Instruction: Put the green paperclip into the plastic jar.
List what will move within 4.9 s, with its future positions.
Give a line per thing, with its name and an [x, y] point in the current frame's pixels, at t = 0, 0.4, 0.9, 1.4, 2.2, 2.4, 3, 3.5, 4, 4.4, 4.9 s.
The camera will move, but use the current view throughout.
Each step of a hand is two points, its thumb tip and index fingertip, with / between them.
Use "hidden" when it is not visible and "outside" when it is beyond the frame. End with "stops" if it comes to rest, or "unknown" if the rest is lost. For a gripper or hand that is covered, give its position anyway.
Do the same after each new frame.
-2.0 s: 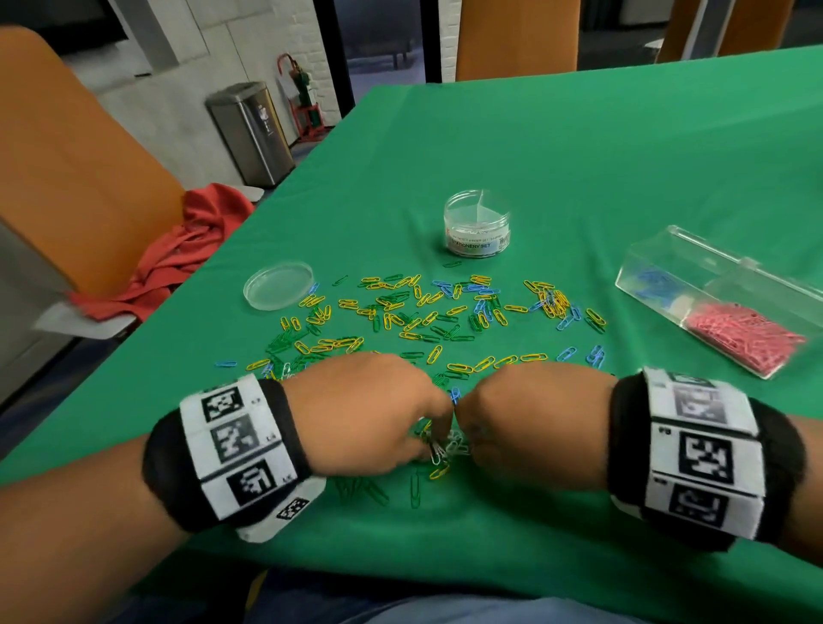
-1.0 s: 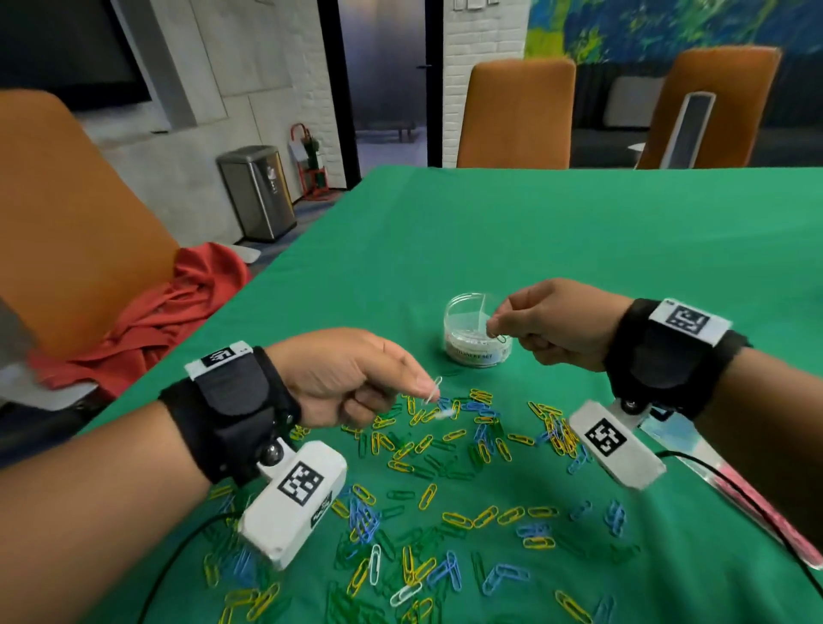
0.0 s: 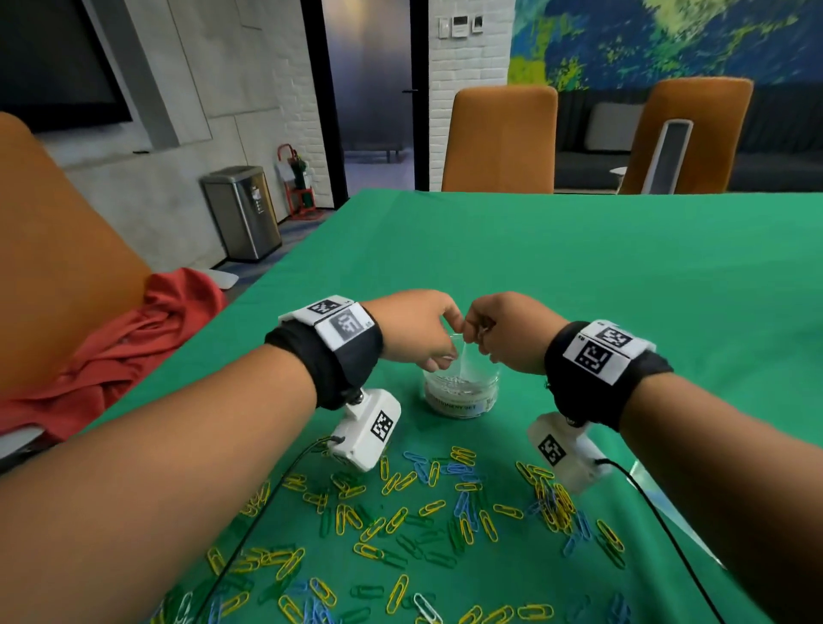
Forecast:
white paperclip: outside outside outside outside outside outside outside outside outside outside [339, 494]
bunch of white paperclips: outside outside outside outside outside outside outside outside [560, 623] hidden hidden
left hand: [446, 352]/[461, 336] [383, 350]/[410, 347] [323, 466]/[343, 462] outside [318, 618]/[335, 622] outside outside outside outside outside [353, 482]/[344, 498]
right hand: [493, 332]/[470, 343] [458, 347]/[435, 358] [474, 378]/[445, 375] [419, 593]/[432, 567] outside outside outside outside [519, 592]/[478, 595] [531, 594]/[507, 584] [510, 404]/[470, 416]

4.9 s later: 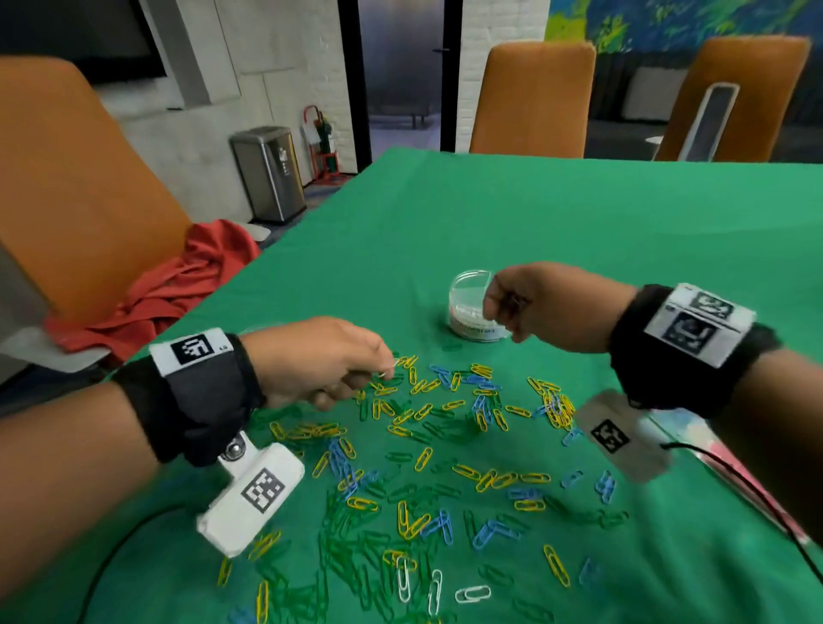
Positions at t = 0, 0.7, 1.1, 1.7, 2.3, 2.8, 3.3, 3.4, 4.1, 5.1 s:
white paperclip: [404, 582] [404, 582] [404, 582] [404, 582] [386, 523] [384, 523] [383, 488] [395, 424] hidden hidden
left hand: [393, 369]/[386, 378] [477, 287]/[479, 289] [479, 284]/[489, 278] [406, 533]/[423, 526] [379, 525]/[378, 521] [378, 527]/[377, 525] [377, 495]/[374, 490] [392, 430]/[389, 424] [447, 299]/[456, 294] [312, 482]/[324, 435]
right hand: [528, 315]/[493, 321] [522, 296]/[511, 277] [545, 292]/[522, 267] [475, 605]/[469, 582] [461, 588]/[394, 608] [467, 595]/[466, 586] [492, 497]/[493, 497] [502, 382]/[502, 386] [554, 328]/[531, 324] [487, 330]/[475, 286]

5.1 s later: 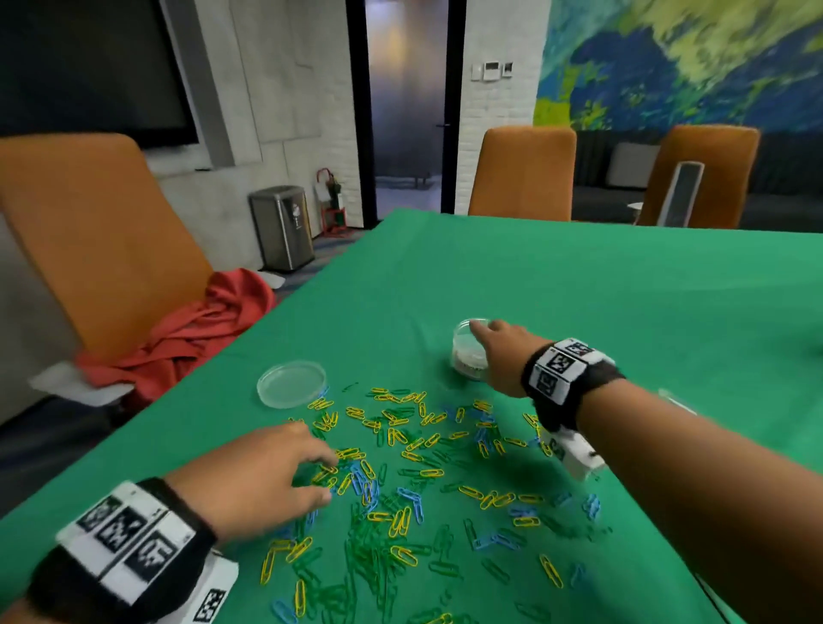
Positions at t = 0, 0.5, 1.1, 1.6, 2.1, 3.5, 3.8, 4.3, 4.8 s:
round clear plastic jar: [472, 349] [477, 361] [494, 340] [508, 347] stops
left hand: [338, 495]/[347, 457] [339, 480]/[338, 459] [344, 483]/[343, 462] [307, 469]/[313, 456] [291, 410]/[295, 408] [395, 379]/[389, 385] [334, 333]/[336, 331] [362, 362]/[365, 361] [366, 390]/[357, 398]
right hand: [486, 370]/[476, 333] [498, 359]/[501, 362] [519, 370]/[520, 352] [493, 396]/[478, 401] [463, 391]/[449, 391] [492, 389]/[493, 392] [482, 388]/[477, 391] [411, 409]/[397, 399] [419, 400]/[413, 405]

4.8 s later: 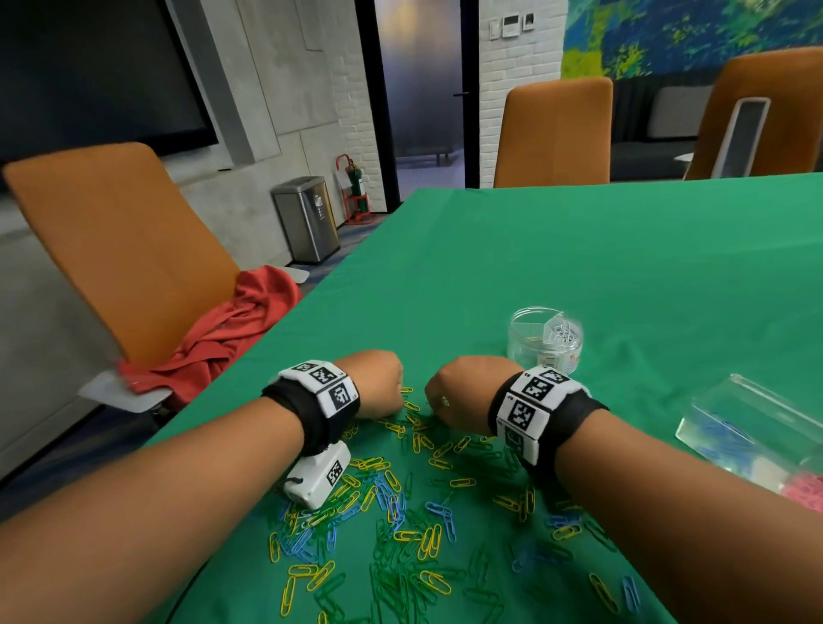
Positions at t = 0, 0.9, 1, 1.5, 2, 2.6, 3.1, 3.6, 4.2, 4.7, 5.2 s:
left hand: [389, 392]/[379, 401] [507, 312]/[492, 315] [523, 320]/[508, 321] [523, 326]/[541, 325] [526, 330]/[545, 337] [411, 361]/[418, 358] [401, 419]/[398, 417] [394, 396]/[412, 397] [409, 412]/[407, 411] [413, 381]/[388, 402] [406, 416]/[402, 423]
right hand: [446, 402]/[440, 407] [549, 307]/[549, 289] [540, 338]/[561, 308] [533, 344]/[564, 333] [533, 346]/[564, 335] [477, 363]/[460, 367] [525, 386]/[507, 390] [517, 403]/[503, 398] [513, 385]/[507, 390] [570, 377]/[569, 386] [495, 408]/[485, 408]

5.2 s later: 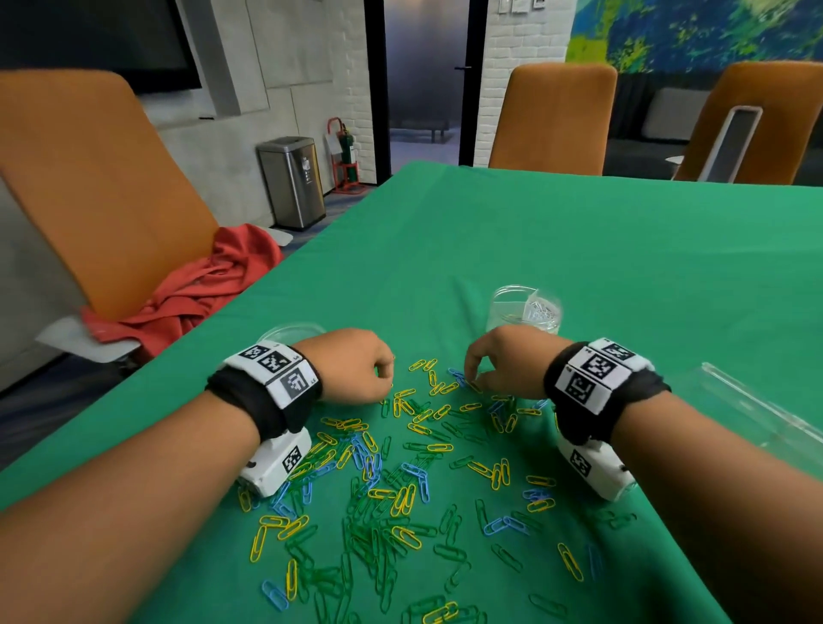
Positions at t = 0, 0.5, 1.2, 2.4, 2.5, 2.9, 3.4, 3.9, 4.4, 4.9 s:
round clear plastic jar: [525, 313] [525, 313] [525, 313] [525, 313] [525, 313] [525, 313] [525, 313] [525, 313] [524, 328] [521, 330]
bunch of green paperclips: hidden hidden [264, 354] hidden hidden hidden hidden [335, 327] hidden hidden
left hand: [387, 380]/[383, 387] [396, 401]/[395, 388] [276, 342]/[272, 347] [226, 433]/[209, 441] [224, 434]/[204, 445] [227, 435]/[214, 443] [237, 418]/[227, 424] [367, 353]/[353, 354] [521, 314]/[527, 315] [520, 316]/[515, 300]
right hand: [476, 378]/[466, 378] [418, 395]/[422, 387] [440, 393]/[442, 395] [294, 397]/[262, 408] [292, 400]/[273, 408] [335, 371]/[334, 365] [524, 304]/[518, 314] [527, 289]/[514, 275] [524, 319]/[526, 298] [519, 314]/[530, 289]

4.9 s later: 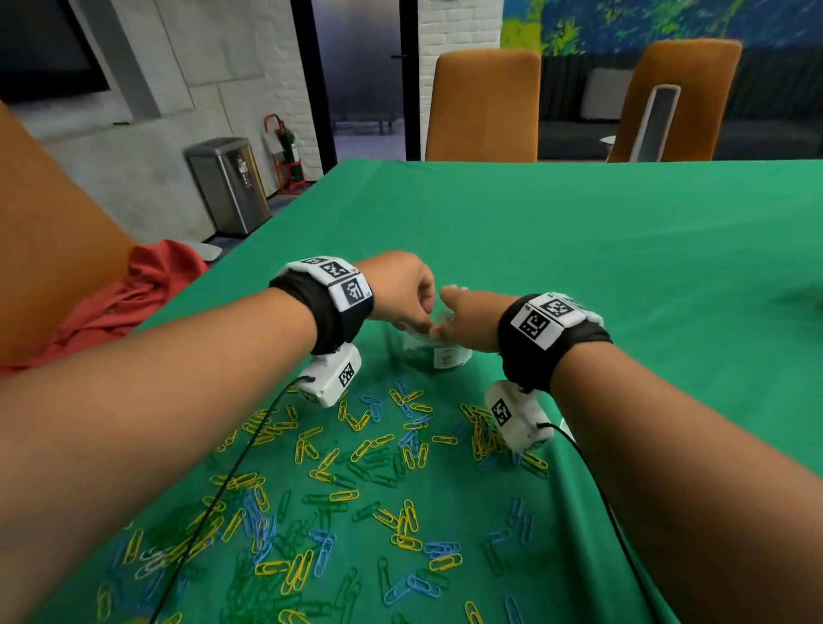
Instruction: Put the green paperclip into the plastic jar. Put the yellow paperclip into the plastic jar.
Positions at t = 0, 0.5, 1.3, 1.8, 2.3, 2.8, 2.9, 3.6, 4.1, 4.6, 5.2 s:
left hand: [431, 331]/[425, 314] [418, 315]/[415, 312] [441, 450]/[490, 437] [437, 439]/[437, 438] [503, 576]/[509, 544] [462, 495]/[486, 508] [443, 531]/[456, 556] [324, 549]/[274, 574] outside outside outside/[326, 622]
right hand: [430, 329]/[444, 298] [431, 323]/[446, 300] [595, 491]/[535, 456] [586, 482]/[528, 457] [566, 501]/[558, 495] [568, 539]/[529, 539] [548, 566]/[499, 565] outside outside [477, 585]/[465, 583] [439, 326]/[428, 321]

